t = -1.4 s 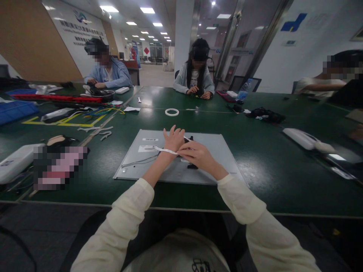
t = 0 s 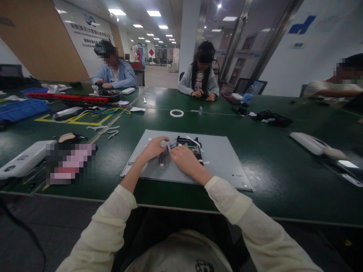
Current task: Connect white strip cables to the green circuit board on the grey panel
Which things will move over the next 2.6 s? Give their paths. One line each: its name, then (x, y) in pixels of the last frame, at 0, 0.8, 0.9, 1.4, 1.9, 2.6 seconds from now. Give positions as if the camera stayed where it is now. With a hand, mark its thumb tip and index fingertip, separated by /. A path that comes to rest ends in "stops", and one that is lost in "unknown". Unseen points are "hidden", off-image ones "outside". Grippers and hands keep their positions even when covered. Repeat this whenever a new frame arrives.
grey flat panel: (187, 159) (187, 159) (187, 159) (187, 159) (189, 159) (240, 155)
left hand: (163, 148)/(169, 142) (167, 145)/(169, 137) (167, 144)/(168, 134) (166, 141)/(164, 131) (159, 136)/(158, 126) (164, 142)/(165, 133)
right hand: (173, 156)/(173, 158) (169, 161)/(169, 159) (170, 161)/(170, 160) (170, 169)/(170, 165) (168, 178)/(163, 163) (202, 143)/(203, 138)

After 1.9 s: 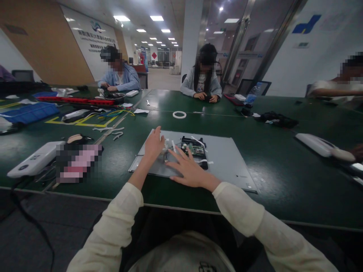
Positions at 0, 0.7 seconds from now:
grey flat panel: (192, 159) (244, 156)
left hand: (162, 137)/(161, 127) (168, 143)/(169, 134)
right hand: (172, 178)/(167, 164) (205, 144)/(206, 140)

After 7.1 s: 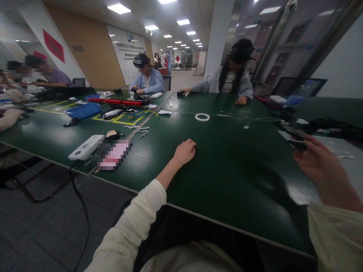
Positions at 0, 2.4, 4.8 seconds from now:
green circuit board in black frame: (295, 136) (219, 146) (221, 148)
white strip: hidden (322, 130) (205, 155)
left hand: (194, 148)/(197, 146) (217, 151)/(216, 149) (216, 152)/(216, 150)
right hand: (302, 143)/(303, 133) (330, 135)/(328, 136) unknown

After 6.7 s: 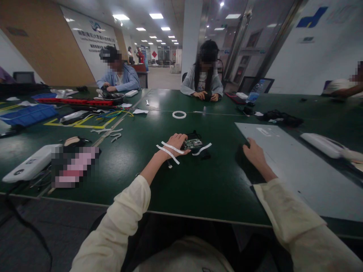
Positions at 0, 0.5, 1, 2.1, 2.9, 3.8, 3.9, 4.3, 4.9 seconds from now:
grey flat panel: (295, 166) (273, 159) (264, 159) (264, 159) (264, 159) (221, 164) (216, 161) (195, 157) (194, 160)
green circuit board in black frame: (192, 144) (193, 144) (194, 147) (191, 146) (192, 142) (195, 135) (197, 138) (201, 148) (198, 150)
white strip: (169, 153) (169, 154) (169, 154) (172, 156) (166, 151) (164, 147) (167, 149) (174, 156) (162, 155)
white strip: (172, 147) (172, 148) (173, 149) (175, 149) (169, 144) (166, 140) (169, 141) (177, 148) (166, 148)
white strip: (202, 149) (203, 150) (201, 152) (178, 144) (174, 139) (172, 134) (174, 136) (182, 144) (170, 144)
left hand: (189, 152)/(187, 141) (189, 152)/(188, 142) (189, 154)/(188, 144) (191, 155)/(193, 141) (189, 149)/(188, 136) (190, 143)/(187, 132) (192, 146)/(189, 135) (196, 157)/(195, 145) (183, 157)/(186, 143)
right hand: (245, 145)/(248, 139) (227, 148)/(225, 142) (207, 144)/(207, 143) (182, 146)/(187, 152) (216, 147)/(217, 139) (187, 181)/(178, 172) (186, 186)/(176, 178) (181, 198)/(172, 191) (181, 198)/(171, 191)

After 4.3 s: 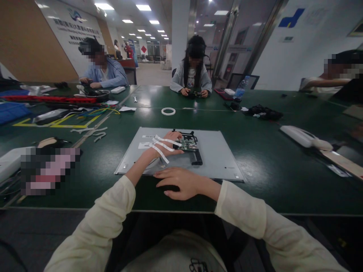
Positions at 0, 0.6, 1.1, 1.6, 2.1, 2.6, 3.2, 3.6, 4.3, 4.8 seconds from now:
green circuit board in black frame: (187, 144) (184, 146) (184, 146) (184, 146) (184, 146) (182, 149) (181, 152) (185, 152) (188, 159) (188, 159)
white strip: (161, 153) (148, 152) (108, 182) (111, 175) (109, 181) (104, 186) (153, 160) (168, 158) (164, 155) (165, 155)
white strip: (163, 145) (152, 145) (117, 171) (116, 165) (115, 172) (109, 175) (157, 152) (171, 151) (165, 147) (164, 145)
white strip: (168, 141) (156, 141) (123, 163) (122, 158) (123, 166) (117, 167) (160, 146) (173, 144) (165, 140) (163, 138)
left hand: (183, 153)/(182, 141) (170, 154)/(172, 139) (137, 167)/(136, 168) (135, 160)/(135, 161) (136, 166)/(142, 154) (133, 166)/(134, 153) (168, 149)/(171, 137) (180, 146)/(182, 136) (172, 138)/(172, 126) (168, 137)/(168, 126)
right hand: (166, 194)/(157, 188) (166, 194)/(156, 188) (174, 171)/(165, 163) (187, 152)/(186, 144) (187, 152)/(186, 144) (185, 155)/(185, 146) (188, 149)/(186, 141) (194, 140)/(190, 139) (179, 153)/(175, 155) (179, 157)/(179, 161)

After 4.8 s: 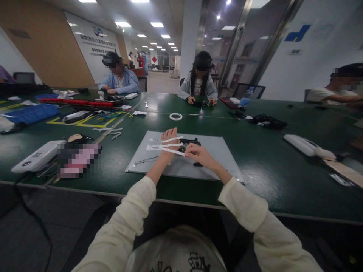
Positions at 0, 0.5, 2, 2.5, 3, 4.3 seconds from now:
white strip: (174, 152) (198, 140) (198, 143) stops
white strip: (172, 145) (166, 145) (185, 145) stops
white strip: (172, 139) (165, 139) (186, 140) (187, 141) stops
left hand: (176, 138)/(176, 129) (174, 137)/(176, 128) (192, 143)/(193, 140) (193, 145)/(194, 144) (191, 145)/(193, 144) (196, 148)/(198, 146)
right hand: (186, 154)/(185, 158) (201, 140)/(200, 143) (204, 144)/(205, 151) (202, 145)/(205, 151) (203, 146)/(207, 149) (207, 148)/(208, 150)

